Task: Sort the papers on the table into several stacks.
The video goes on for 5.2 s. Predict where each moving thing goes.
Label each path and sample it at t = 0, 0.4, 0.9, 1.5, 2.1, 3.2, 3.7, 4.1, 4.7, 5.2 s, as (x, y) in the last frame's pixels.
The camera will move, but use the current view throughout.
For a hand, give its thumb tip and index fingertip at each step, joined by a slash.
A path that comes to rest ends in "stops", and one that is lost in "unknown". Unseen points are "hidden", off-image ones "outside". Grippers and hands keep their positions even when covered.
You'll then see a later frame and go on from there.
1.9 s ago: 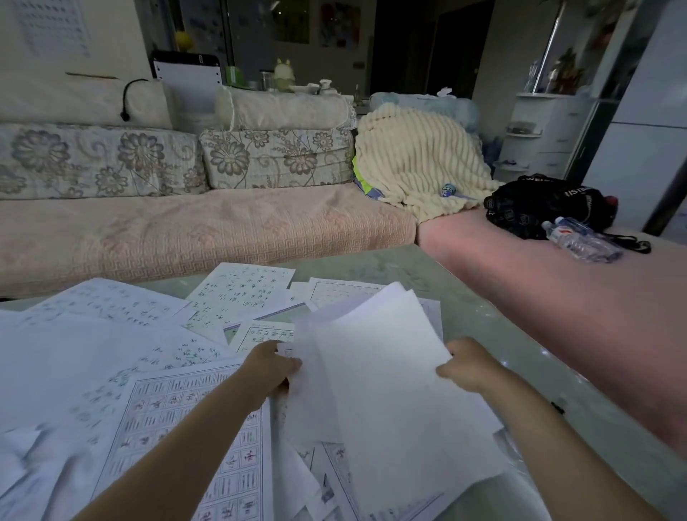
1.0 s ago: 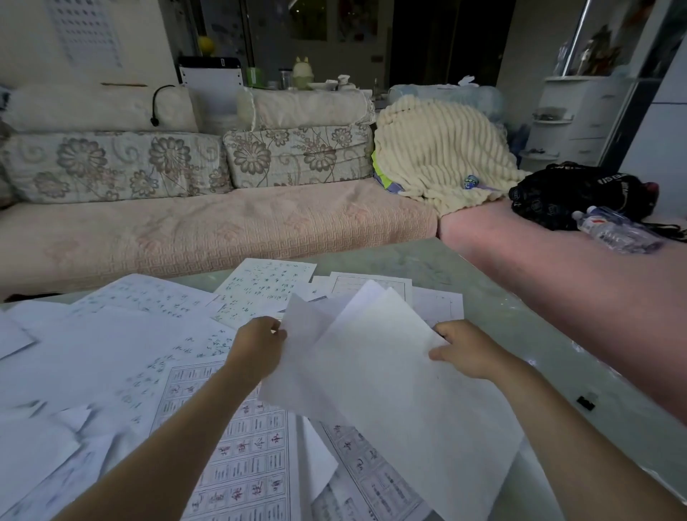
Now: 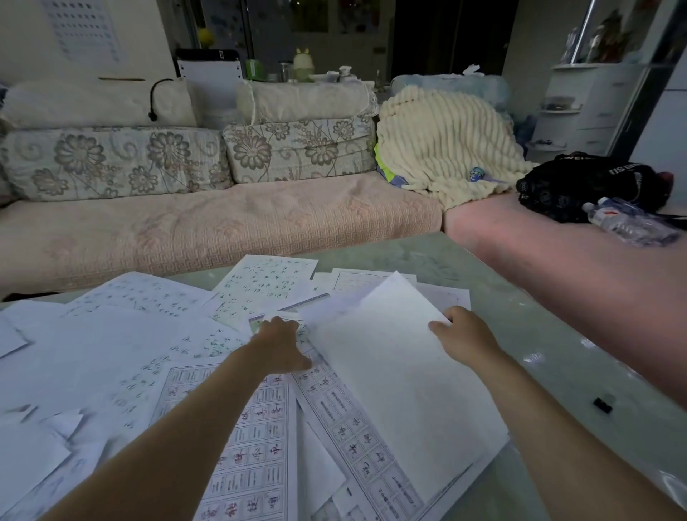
bunch of papers with blank off-white top sheet: (408, 381) (406, 382) (405, 386) (382, 384) (422, 301) (271, 430) (210, 483) (215, 447) stops
bunch of black-bordered handwriting practice sheets: (356, 280) (356, 280) (356, 280) (356, 280) (356, 280) (356, 280) (356, 280) (356, 280) (356, 280) (428, 343)
left hand: (312, 365)/(294, 341) (308, 326)/(310, 324) (312, 314)/(326, 319) (325, 311)/(321, 294) (352, 278)/(344, 264) (212, 385)/(204, 362) (140, 456)/(134, 431) (216, 390)/(204, 354) (427, 379)/(391, 327) (417, 349)/(402, 358)
right hand: (430, 326)/(442, 331) (421, 341)/(425, 336) (425, 333)/(430, 336) (416, 346)/(417, 325) (482, 313)/(494, 289) (340, 415)/(330, 391) (271, 457)/(287, 434) (341, 387)/(333, 381) (468, 337)/(473, 338) (462, 333)/(465, 329)

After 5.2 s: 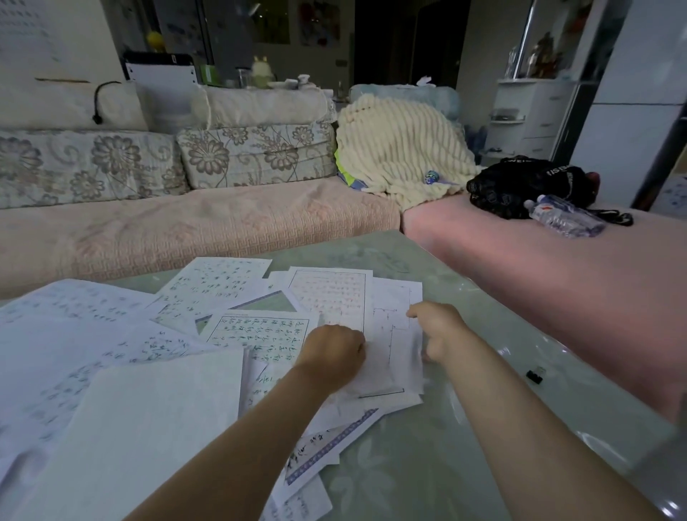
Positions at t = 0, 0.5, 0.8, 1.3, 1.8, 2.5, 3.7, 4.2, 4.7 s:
bunch of black-bordered handwriting practice sheets: (343, 312) (369, 312) (376, 317) (372, 354) (371, 354) (347, 378) (367, 361) (354, 281) (349, 296)
left hand: (361, 335)/(348, 345) (391, 345)/(394, 356) (332, 355)/(293, 324) (318, 368)/(301, 341) (308, 345)/(303, 355) (373, 326)/(384, 331) (325, 305)/(319, 306) (300, 249)/(285, 234) (306, 261)/(285, 239)
right hand: (406, 317)/(409, 314) (384, 341)/(388, 332) (408, 359)/(411, 341) (399, 371)/(397, 353) (403, 364)/(398, 347) (379, 337)/(382, 337) (402, 339)/(402, 317) (395, 273)/(402, 255) (397, 271)/(401, 254)

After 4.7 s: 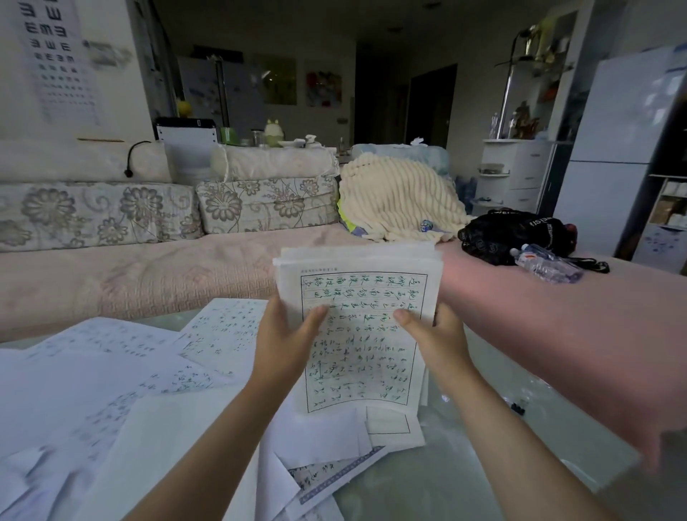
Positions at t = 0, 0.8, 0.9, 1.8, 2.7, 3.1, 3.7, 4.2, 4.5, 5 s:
bunch of black-bordered handwriting practice sheets: (357, 333) (321, 336) (288, 372) (165, 471) stops
bunch of blank white sheets: (322, 435) (322, 435) (322, 435) (322, 435) (318, 374) (314, 369) (359, 370) (359, 399) (371, 365) (377, 399)
left hand: (326, 305)/(309, 287) (276, 306)/(274, 292) (241, 331)/(240, 316) (150, 433)/(138, 399) (367, 435)/(340, 385) (364, 414)/(348, 384) (311, 377)/(282, 347) (335, 390)/(324, 374) (307, 361)/(278, 340) (326, 383)/(324, 365)
right hand: (396, 313)/(399, 299) (375, 338)/(369, 321) (341, 368)/(341, 349) (288, 419)/(278, 427) (385, 379)/(383, 384) (377, 362)/(373, 374) (414, 380)/(412, 376) (404, 395)/(403, 383) (419, 378)/(417, 366) (412, 382)/(413, 369)

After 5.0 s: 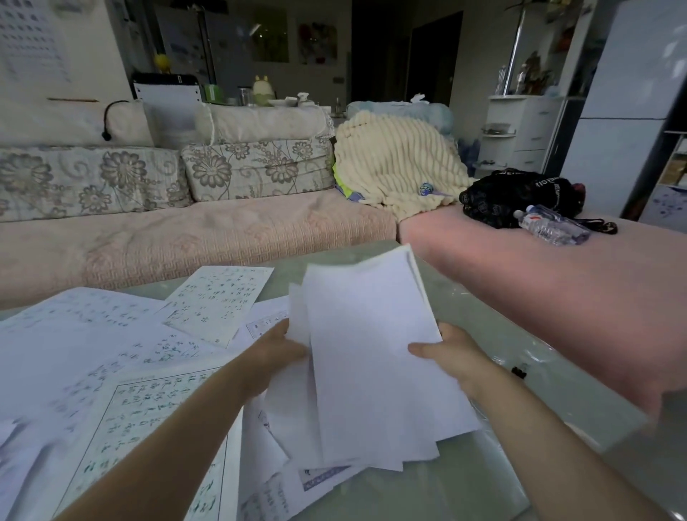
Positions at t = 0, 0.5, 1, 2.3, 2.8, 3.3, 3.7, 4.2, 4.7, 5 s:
bunch of blank white sheets: (370, 365) (354, 298) (342, 276) (189, 429) (162, 481) (208, 429) stops
stack of papers with purple-bordered handwritten top sheet: (322, 476) (322, 476) (322, 476) (322, 476) (322, 476) (322, 476) (340, 395) (340, 396) (359, 393) (339, 364)
left hand: (316, 350)/(315, 332) (306, 299)/(296, 278) (292, 259)/(269, 237) (90, 413)/(105, 417) (73, 464)/(64, 456) (230, 391)/(229, 361) (313, 370)/(287, 332) (311, 353)/(288, 320) (323, 320)/(321, 312) (306, 294)/(304, 283)
right hand: (408, 348)/(409, 334) (398, 307)/(400, 291) (395, 275)/(396, 254) (259, 395)/(246, 385) (214, 436)/(223, 435) (350, 358)/(339, 363) (362, 344)/(373, 318) (351, 345)/(374, 331) (366, 298)/(363, 275) (342, 296)/(345, 313)

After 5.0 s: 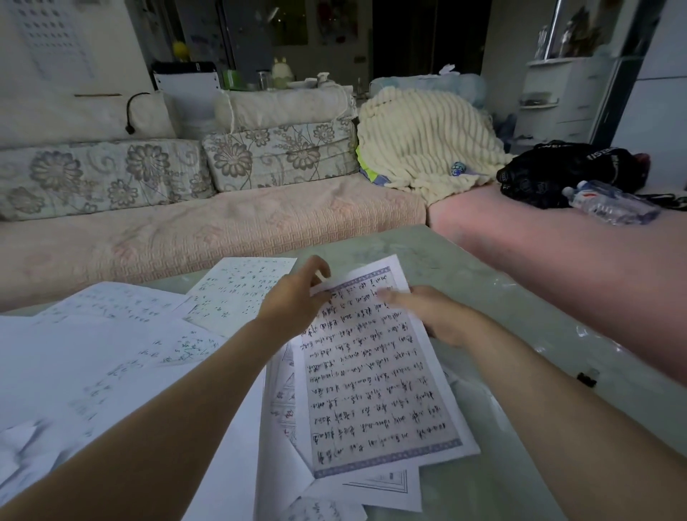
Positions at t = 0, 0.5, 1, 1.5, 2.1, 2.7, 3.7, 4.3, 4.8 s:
stack of papers with purple-bordered handwritten top sheet: (370, 371) (416, 379) (411, 372) (401, 368) (388, 351) (379, 314) (301, 355) outside outside
left hand: (331, 288)/(328, 276) (305, 319)/(287, 294) (312, 315)/(289, 288) (309, 309)/(305, 291) (346, 285)/(350, 277) (335, 297)/(329, 281) (235, 293)/(231, 273) (69, 497)/(64, 483) (92, 502)/(72, 494)
right hand: (371, 290)/(375, 309) (417, 330)/(412, 308) (410, 321)/(400, 297) (400, 318)/(392, 296) (396, 309)/(398, 295) (429, 283)/(430, 260) (385, 327)/(380, 294) (211, 476)/(238, 447) (223, 470)/(255, 433)

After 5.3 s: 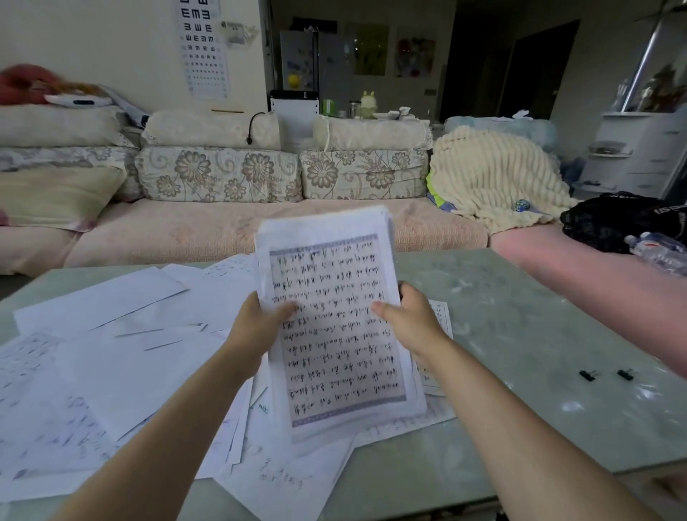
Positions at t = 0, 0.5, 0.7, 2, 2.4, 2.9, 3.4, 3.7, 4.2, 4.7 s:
stack of papers with purple-bordered handwritten top sheet: (335, 328) (344, 311) (343, 310) (340, 307) (343, 309) (341, 303) (353, 293) (332, 321) (330, 327) (318, 328)
left hand: (297, 297)/(289, 295) (312, 281)/(282, 256) (311, 278)/(269, 239) (307, 224)/(274, 205) (312, 249)/(281, 220) (340, 245)/(331, 240) (278, 267)/(261, 259) (268, 262)/(261, 267) (256, 264)/(249, 256) (405, 296)/(407, 255)
right hand: (373, 301)/(374, 289) (384, 282)/(387, 262) (386, 285)/(383, 268) (398, 201)/(386, 217) (393, 256)/(391, 236) (383, 252)/(377, 217) (416, 270)/(414, 258) (389, 322)/(390, 304) (393, 309)/(391, 293) (399, 305)/(394, 284)

